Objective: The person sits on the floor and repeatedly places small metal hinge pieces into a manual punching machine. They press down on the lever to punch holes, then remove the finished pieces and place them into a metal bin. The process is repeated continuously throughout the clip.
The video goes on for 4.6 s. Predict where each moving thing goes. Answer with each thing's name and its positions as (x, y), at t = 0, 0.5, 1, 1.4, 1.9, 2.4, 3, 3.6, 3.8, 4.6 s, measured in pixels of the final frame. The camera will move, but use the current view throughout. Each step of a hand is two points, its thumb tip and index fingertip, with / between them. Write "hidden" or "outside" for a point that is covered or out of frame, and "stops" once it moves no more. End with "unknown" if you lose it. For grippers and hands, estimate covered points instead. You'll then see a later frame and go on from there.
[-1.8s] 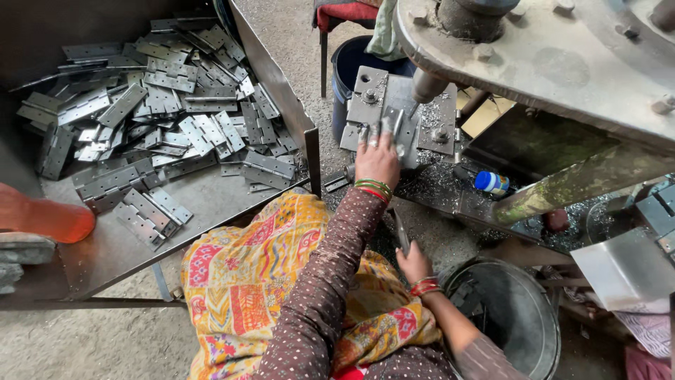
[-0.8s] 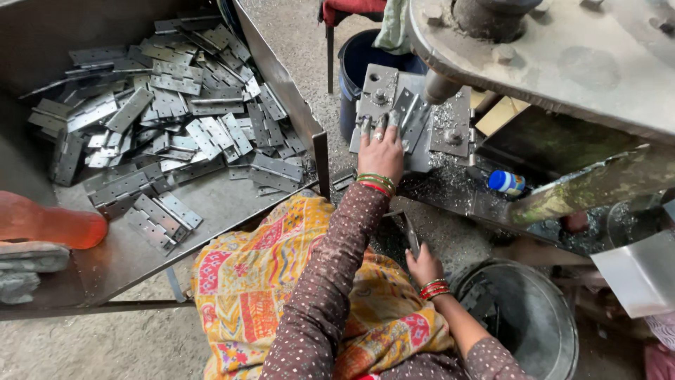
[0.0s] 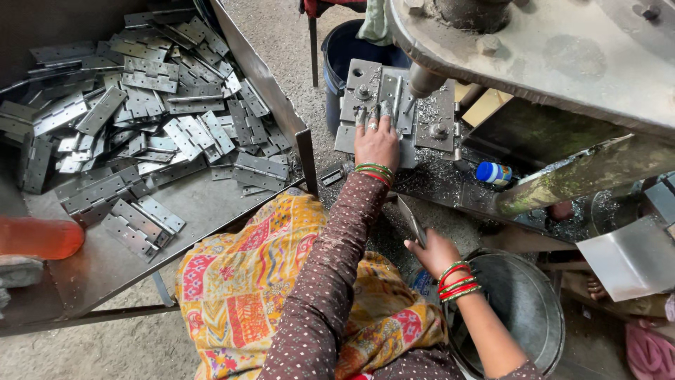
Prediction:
metal machine lever handle: (411, 222) (412, 221) (412, 214) (411, 224) (410, 224) (402, 232) (408, 214) (418, 215) (414, 213) (406, 221)
steel butt hinge: (397, 104) (400, 106) (397, 101) (399, 102) (400, 98) (401, 91) (390, 85) stops
steel butt hinge: (260, 172) (260, 172) (260, 172) (260, 172) (260, 172) (260, 172) (260, 172) (275, 167) (270, 167) (388, 148)
left hand: (390, 135)/(388, 129) (393, 137)/(393, 129) (393, 133)/(391, 129) (391, 134)/(390, 129) (389, 135)/(388, 130) (388, 120)/(386, 119) (278, 177)/(260, 159) (253, 161)/(239, 154) (242, 167)/(228, 167) (384, 176)/(370, 150)
right hand: (407, 243)/(423, 244) (407, 243)/(426, 243) (406, 236)/(429, 235) (406, 243)/(422, 246) (405, 245)/(419, 246) (397, 245)/(409, 242) (403, 237)/(419, 238) (413, 236)/(426, 239) (410, 234)/(424, 237) (401, 243)/(417, 244)

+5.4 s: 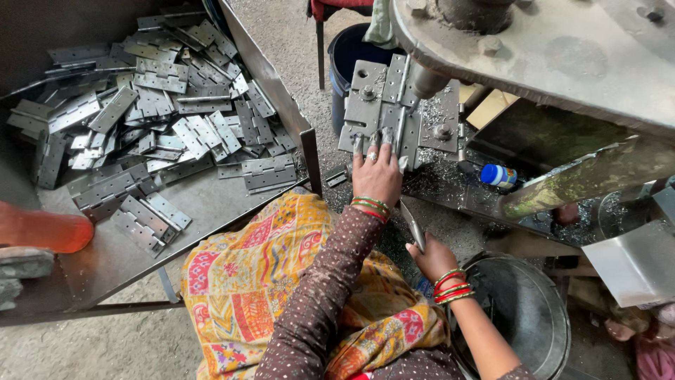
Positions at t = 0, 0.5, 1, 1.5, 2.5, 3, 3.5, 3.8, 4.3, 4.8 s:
metal machine lever handle: (412, 226) (413, 234) (405, 236) (405, 237) (415, 226) (414, 229) (415, 227) (412, 226) (410, 230) (407, 232)
steel butt hinge: (399, 134) (403, 134) (399, 123) (402, 112) (401, 117) (408, 161) (386, 140) (399, 138) (401, 134) (403, 134)
left hand: (391, 167)/(388, 157) (391, 164)/(389, 155) (393, 158)/(390, 152) (396, 144)/(394, 140) (396, 151)/(395, 152) (410, 169)/(405, 164) (397, 162)/(367, 142) (395, 165)/(391, 155) stops

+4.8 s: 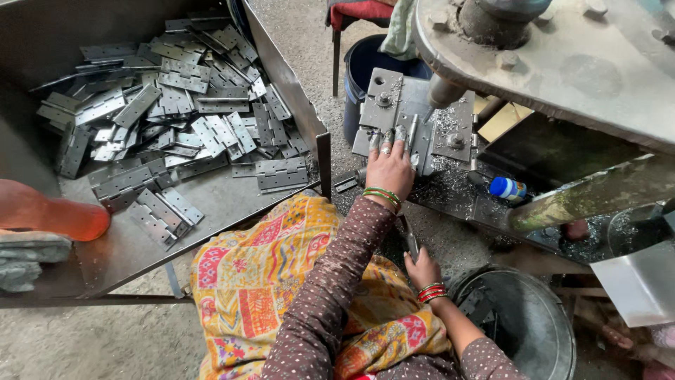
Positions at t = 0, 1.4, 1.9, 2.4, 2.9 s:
metal machine lever handle: (409, 239) (408, 244) (414, 240) (412, 241) (414, 220)
steel butt hinge: (411, 140) (413, 119) (413, 105) (416, 103) (373, 95)
left hand: (405, 167)/(400, 157) (403, 158)/(401, 151) (403, 138)/(400, 134) (408, 139)/(406, 134) (281, 163)/(263, 141)
right hand: (400, 255)/(410, 258) (405, 260)/(413, 260) (406, 258)/(413, 259) (406, 254)/(418, 257) (408, 243)/(418, 245)

